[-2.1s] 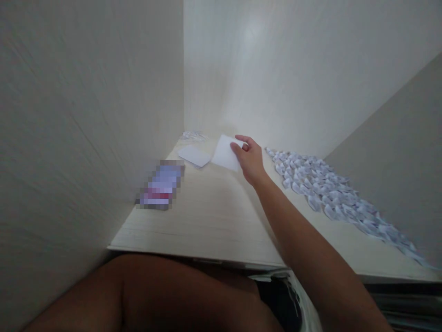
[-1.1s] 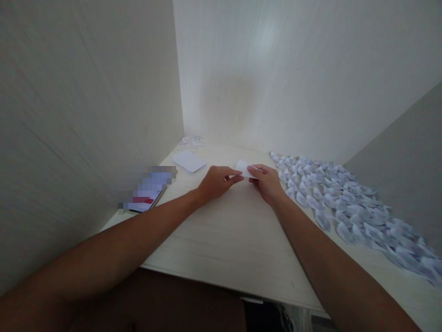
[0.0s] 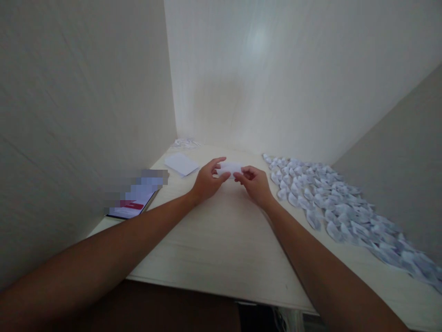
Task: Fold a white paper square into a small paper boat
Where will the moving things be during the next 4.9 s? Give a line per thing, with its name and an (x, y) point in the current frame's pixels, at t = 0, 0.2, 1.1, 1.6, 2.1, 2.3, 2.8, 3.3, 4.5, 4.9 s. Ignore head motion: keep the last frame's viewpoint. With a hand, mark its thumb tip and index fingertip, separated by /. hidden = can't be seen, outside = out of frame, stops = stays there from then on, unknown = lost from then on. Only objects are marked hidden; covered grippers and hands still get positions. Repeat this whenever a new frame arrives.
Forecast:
left hand: (231, 173)/(225, 159) (232, 172)/(226, 166) (233, 174)/(225, 161) (231, 177)/(227, 168) (225, 183)/(226, 179) (224, 183)/(225, 181) (224, 183)/(225, 181) (225, 183)/(223, 182) (227, 176)/(225, 174) (228, 177)/(225, 175)
right hand: (232, 173)/(238, 173) (233, 172)/(243, 163) (232, 175)/(233, 171) (230, 179)/(232, 175) (232, 185)/(232, 181) (232, 185)/(232, 183) (231, 185)/(231, 182) (230, 183)/(230, 178) (230, 177)/(227, 172) (231, 176)/(227, 172)

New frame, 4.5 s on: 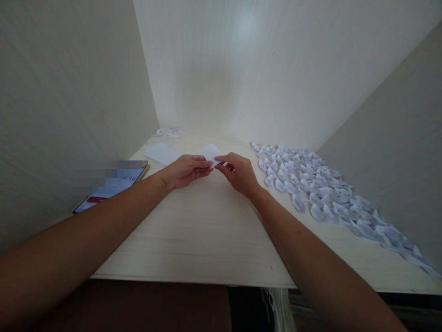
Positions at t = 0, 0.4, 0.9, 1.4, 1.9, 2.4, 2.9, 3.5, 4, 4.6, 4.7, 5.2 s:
white paper square: (211, 154) (212, 154) (211, 153) (211, 154) (218, 158) (217, 166) (217, 168) (218, 169) (218, 168) (217, 167) (217, 168) (216, 172)
left hand: (212, 164)/(210, 162) (213, 165)/(210, 163) (214, 165)/(209, 162) (215, 167)/(212, 161) (213, 162)/(212, 155) (219, 164)/(214, 160) (218, 163)/(216, 155) (220, 161)/(215, 155) (220, 161)/(215, 155) (220, 161)/(215, 155) (219, 161)/(215, 154) (219, 160)/(219, 160)
right hand: (215, 165)/(212, 160) (216, 164)/(212, 160) (213, 166)/(212, 159) (213, 167)/(213, 157) (221, 159)/(218, 160) (218, 160)/(222, 159) (219, 160)/(223, 157) (218, 158)/(223, 162) (219, 158)/(223, 162) (219, 157)/(223, 162) (219, 157)/(223, 162) (216, 162)/(218, 167)

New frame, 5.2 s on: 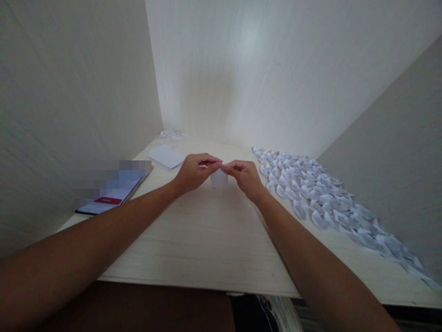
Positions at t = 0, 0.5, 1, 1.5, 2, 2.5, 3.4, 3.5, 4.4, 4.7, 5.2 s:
white paper square: (220, 176) (221, 175) (220, 175) (218, 168) (216, 168) (218, 169) (232, 167) (232, 168) (226, 159) stops
left hand: (223, 164)/(223, 164) (226, 166)/(222, 169) (223, 163)/(219, 169) (220, 158)/(216, 160) (222, 164)/(219, 166) (216, 159)/(213, 163) (225, 177)/(229, 170) (227, 176)/(228, 171) (225, 163)/(220, 165) (225, 163)/(220, 165) (226, 162)/(219, 152)
right hand: (220, 166)/(222, 171) (217, 167)/(217, 171) (216, 167)/(214, 171) (222, 166)/(220, 170) (221, 170)/(220, 173) (224, 170)/(223, 173) (228, 159)/(233, 163) (228, 157)/(232, 159) (226, 160)/(227, 166) stops

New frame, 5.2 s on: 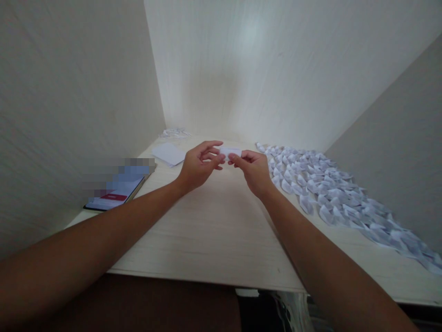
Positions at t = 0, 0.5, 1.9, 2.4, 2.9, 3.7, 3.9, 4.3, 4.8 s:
white paper square: (230, 154) (229, 156) (225, 172) (227, 174) (228, 168) (228, 159) (226, 160) stops
left hand: (227, 157)/(221, 147) (228, 155)/(224, 149) (229, 170)/(224, 164) (229, 169)/(226, 165) (231, 168)/(226, 158) (230, 154)/(221, 156) (230, 156)/(220, 158) (228, 156)/(220, 160) (222, 157)/(219, 159)
right hand: (226, 152)/(230, 161) (226, 153)/(234, 146) (226, 166)/(226, 174) (228, 168)/(231, 177) (229, 164)/(228, 172) (226, 154)/(228, 162) (226, 155)/(229, 163) stops

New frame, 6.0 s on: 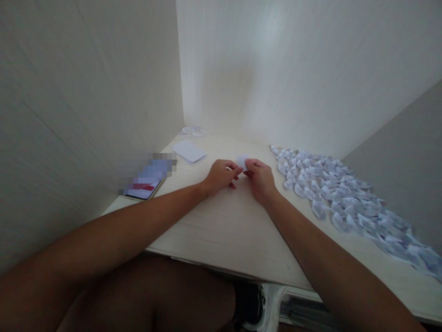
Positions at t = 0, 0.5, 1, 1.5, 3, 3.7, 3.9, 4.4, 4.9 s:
white paper square: (242, 163) (243, 165) (242, 168) (244, 169) (243, 175) (232, 180) stops
left hand: (243, 168)/(242, 172) (244, 169)/(240, 177) (242, 164)/(237, 177) (239, 160)/(236, 173) (245, 163)/(237, 169) (229, 173)/(229, 169) (230, 172)/(231, 169) (229, 175)/(233, 178) (230, 180)/(233, 183)
right hand: (244, 159)/(245, 164) (242, 160)/(244, 166) (241, 163)/(241, 168) (242, 163)/(241, 168) (241, 163)/(242, 163) (233, 179)/(233, 176) (232, 180)/(232, 177) (232, 179)/(233, 177) (236, 182)/(233, 179)

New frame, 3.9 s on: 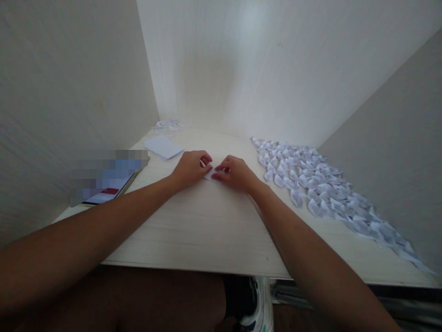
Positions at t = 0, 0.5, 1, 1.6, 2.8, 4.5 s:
left hand: (210, 167)/(210, 163) (208, 170)/(213, 173) (210, 174)/(213, 177) (211, 174)/(212, 180) (212, 179)/(211, 181) unknown
right hand: (211, 174)/(213, 171) (212, 174)/(213, 172) (216, 177)/(214, 174) (216, 176)/(213, 173) (217, 176)/(214, 174) (219, 167)/(218, 164)

